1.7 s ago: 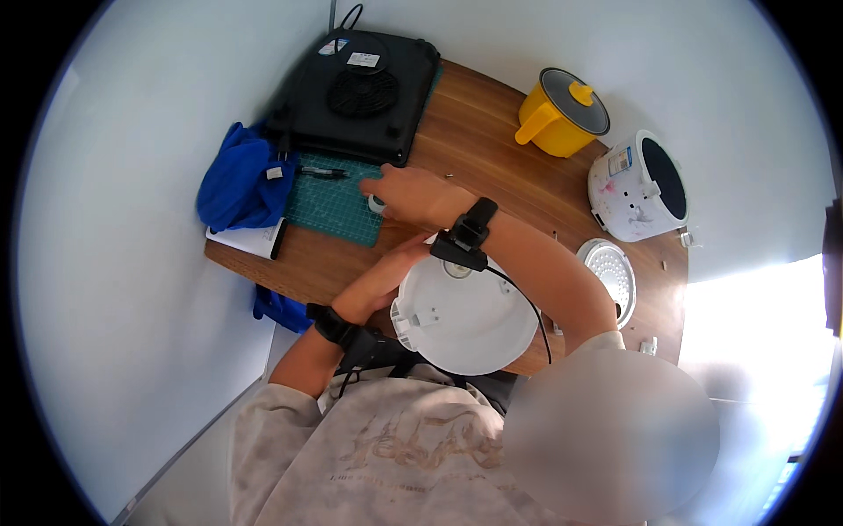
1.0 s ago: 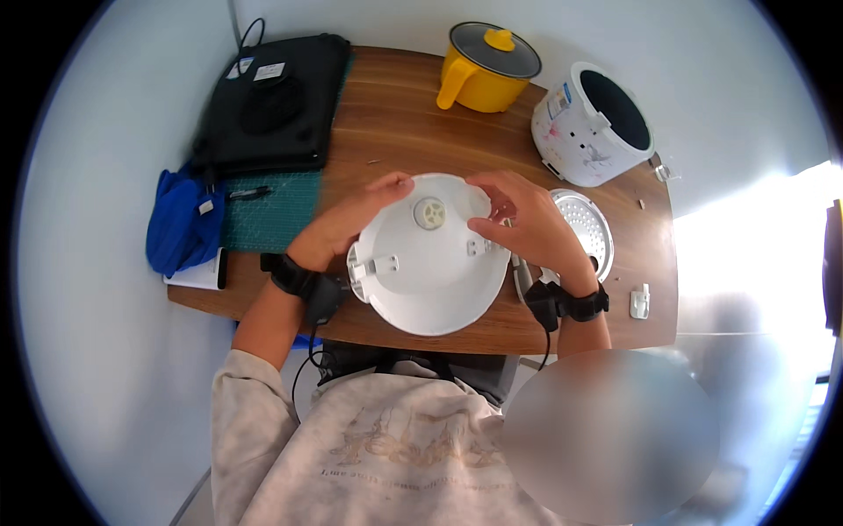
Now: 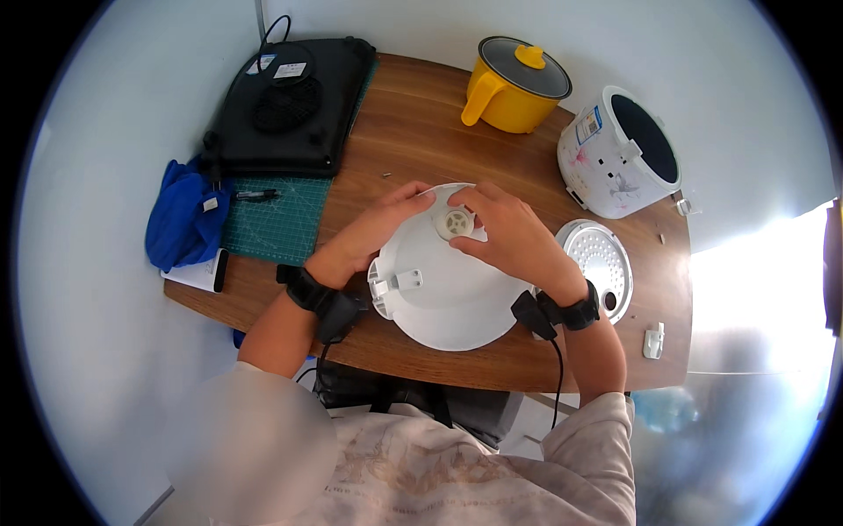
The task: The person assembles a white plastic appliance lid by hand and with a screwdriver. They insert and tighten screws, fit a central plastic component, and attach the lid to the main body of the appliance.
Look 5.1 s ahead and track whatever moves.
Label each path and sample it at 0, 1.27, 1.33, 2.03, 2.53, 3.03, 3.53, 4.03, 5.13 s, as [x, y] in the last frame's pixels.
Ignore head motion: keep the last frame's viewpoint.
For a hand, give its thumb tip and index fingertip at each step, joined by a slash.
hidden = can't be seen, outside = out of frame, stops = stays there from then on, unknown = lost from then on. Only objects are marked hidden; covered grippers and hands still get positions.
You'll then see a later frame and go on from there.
left hand: [432, 193]/[442, 199] [435, 220]/[431, 185] [436, 221]/[432, 186] [437, 224]/[433, 185] [437, 224]/[431, 185] [436, 241]/[433, 185] [437, 232]/[431, 186] [438, 237]/[433, 189] [443, 220]/[434, 187]
right hand: [459, 242]/[457, 208] [484, 194]/[503, 157] [473, 207]/[490, 169] [468, 219]/[480, 175] [467, 219]/[484, 177] [468, 220]/[484, 176] [460, 232]/[479, 172] [462, 236]/[480, 179] [459, 208]/[476, 177]

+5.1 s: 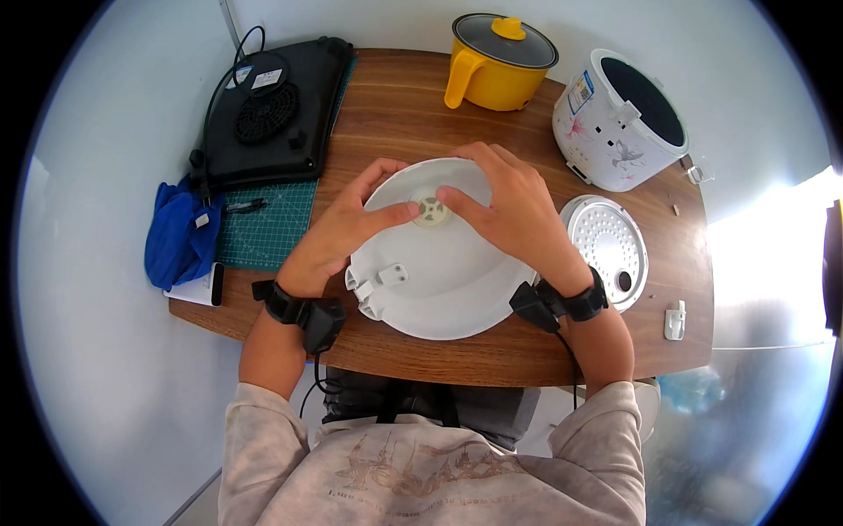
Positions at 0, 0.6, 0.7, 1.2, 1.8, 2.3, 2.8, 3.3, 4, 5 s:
left hand: [427, 210]/[418, 177] [429, 216]/[420, 175] [431, 224]/[420, 175] [430, 225]/[420, 176] [426, 212]/[417, 174] [422, 204]/[417, 172] [420, 207]/[416, 176] [420, 210]/[416, 177] [422, 238]/[419, 180] [422, 242]/[420, 183]
right hand: [444, 196]/[462, 160] [446, 191]/[467, 164] [447, 190]/[467, 165] [453, 185]/[468, 163] [454, 197]/[461, 161] [452, 197]/[460, 161] [453, 204]/[460, 161] [451, 219]/[458, 163] [446, 232]/[457, 169] [443, 237]/[449, 167]

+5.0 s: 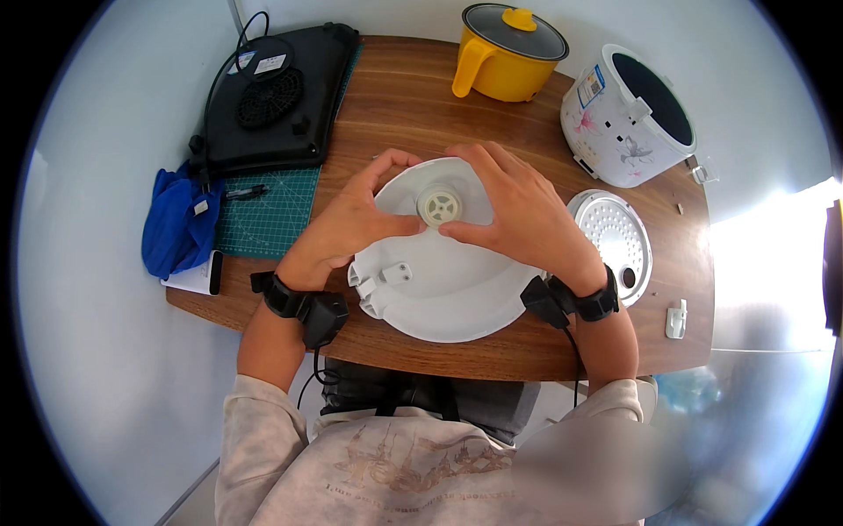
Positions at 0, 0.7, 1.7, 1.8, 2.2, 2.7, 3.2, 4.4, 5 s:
white plastic rice cooker lid: [448, 250] [444, 248] [442, 254] [444, 254] [445, 256] [446, 261] stops
left hand: [428, 232]/[426, 172] [428, 228]/[425, 171] [423, 228]/[426, 176] [424, 230]/[428, 176] [430, 222]/[428, 179] [433, 229]/[430, 183] [433, 224]/[430, 186] [428, 209]/[423, 188] [429, 233]/[426, 184]
right hand: [449, 227]/[457, 155] [453, 225]/[450, 155] [462, 214]/[454, 157] [462, 215]/[454, 159] [463, 219]/[453, 160] [459, 210]/[457, 170] [460, 207]/[460, 172] [454, 208]/[456, 176] [455, 239]/[447, 174]

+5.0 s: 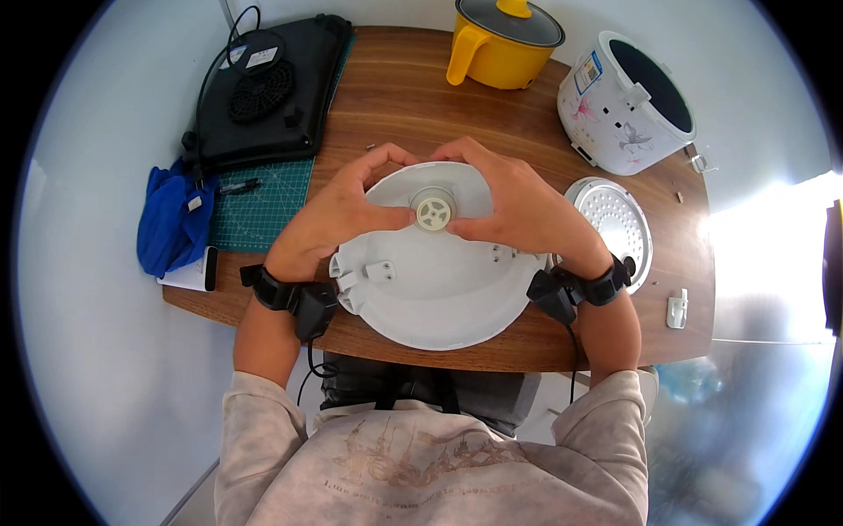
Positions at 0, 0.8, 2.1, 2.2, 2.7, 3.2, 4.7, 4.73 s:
translucent silicone sealing ring: [433, 209] [435, 215] [428, 226] [428, 226] [429, 223] [429, 215] [426, 206] [419, 206]
left hand: [423, 222]/[421, 173] [420, 243]/[425, 178] [416, 219]/[422, 182] [419, 217]/[423, 182] [423, 222]/[425, 180] [419, 224]/[418, 173] [400, 183]/[409, 178] [397, 182]/[406, 178]
right hand: [451, 228]/[442, 162] [450, 233]/[441, 168] [445, 214]/[436, 176] [445, 216]/[436, 178] [449, 213]/[441, 171] [453, 219]/[451, 177] [626, 269]/[640, 281] [626, 270]/[639, 281]

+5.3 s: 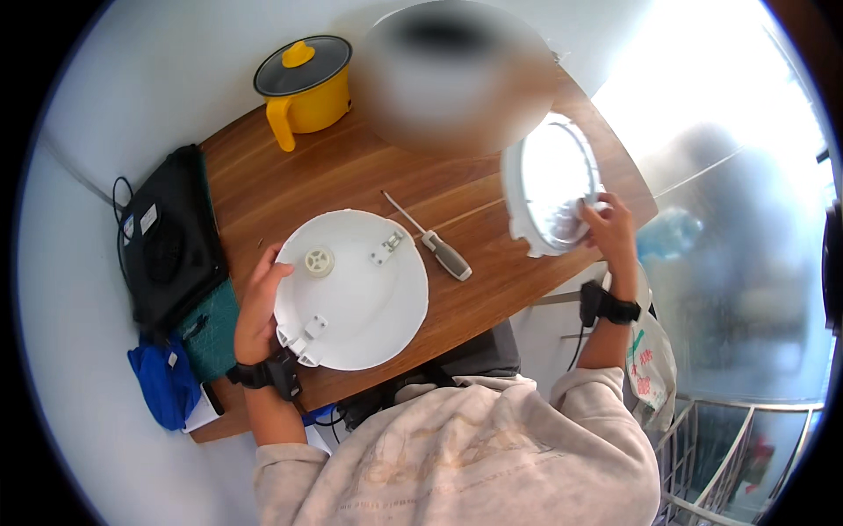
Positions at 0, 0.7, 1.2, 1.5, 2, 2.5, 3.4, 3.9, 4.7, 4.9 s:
white plastic rice cooker lid: [352, 289] [360, 289] [363, 285] [361, 286] [364, 290] [362, 291] [367, 287] [364, 282] [362, 262] [363, 261]
round dimpled metal inner lid with white rim: [553, 184] [594, 199] [492, 214] [376, 270] [361, 289] [363, 287] [345, 294] [349, 265] [358, 257] [356, 251]
left hand: [289, 264]/[299, 243] [300, 253]/[314, 239] [302, 251]/[318, 235] [295, 239]/[325, 233] [295, 237]/[329, 237] [293, 237]/[328, 236] [296, 235]/[326, 228] [295, 243]/[325, 230] [284, 249]/[309, 224] [285, 248]/[310, 224]
right hand: [584, 209]/[595, 201] [632, 220]/[662, 191] [535, 258]/[553, 238] [411, 339]/[417, 350] [410, 356]/[411, 358] [415, 352]/[408, 354] [342, 237]/[312, 222] [412, 192]/[411, 171] [436, 234]/[446, 237] [436, 228]/[445, 234]

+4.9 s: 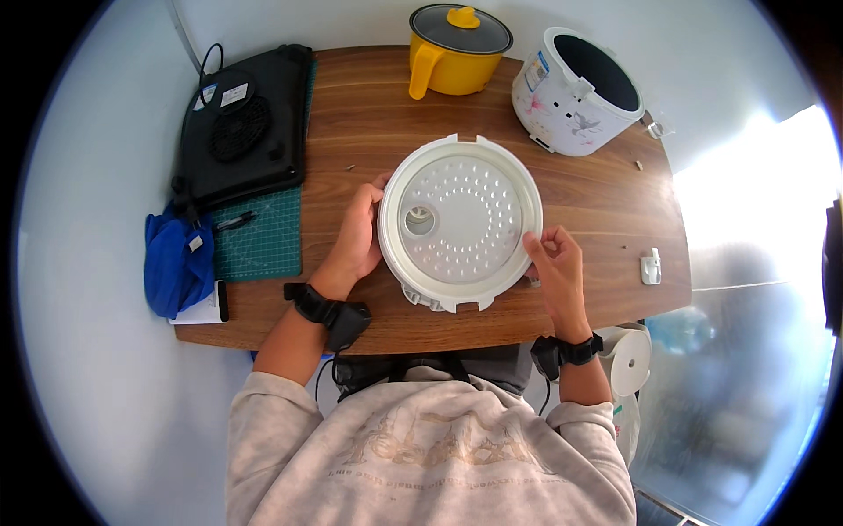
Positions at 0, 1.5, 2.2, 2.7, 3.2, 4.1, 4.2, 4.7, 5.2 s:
white plastic rice cooker lid: [450, 233] [449, 233] [446, 227] [446, 218] [443, 222] [454, 214] [455, 214] [452, 206] [453, 191]
round dimpled metal inner lid with white rim: [460, 221] [457, 225] [450, 221] [447, 224] [443, 223] [454, 214] [455, 214] [452, 206] [453, 191]
left hand: [380, 186]/[411, 176] [369, 165]/[412, 178] [368, 168]/[410, 173] [368, 167]/[411, 170] [375, 171]/[410, 174] [381, 168]/[409, 171] [382, 169]/[409, 171] [376, 164]/[406, 168] [391, 178]/[399, 175]
right hand: [528, 232]/[532, 241] [531, 216]/[540, 236] [529, 221]/[534, 245] [526, 229]/[528, 250] [513, 234]/[517, 249] [532, 219]/[517, 218] [532, 218]/[515, 217] [515, 231]/[500, 221] [516, 219]/[503, 205]

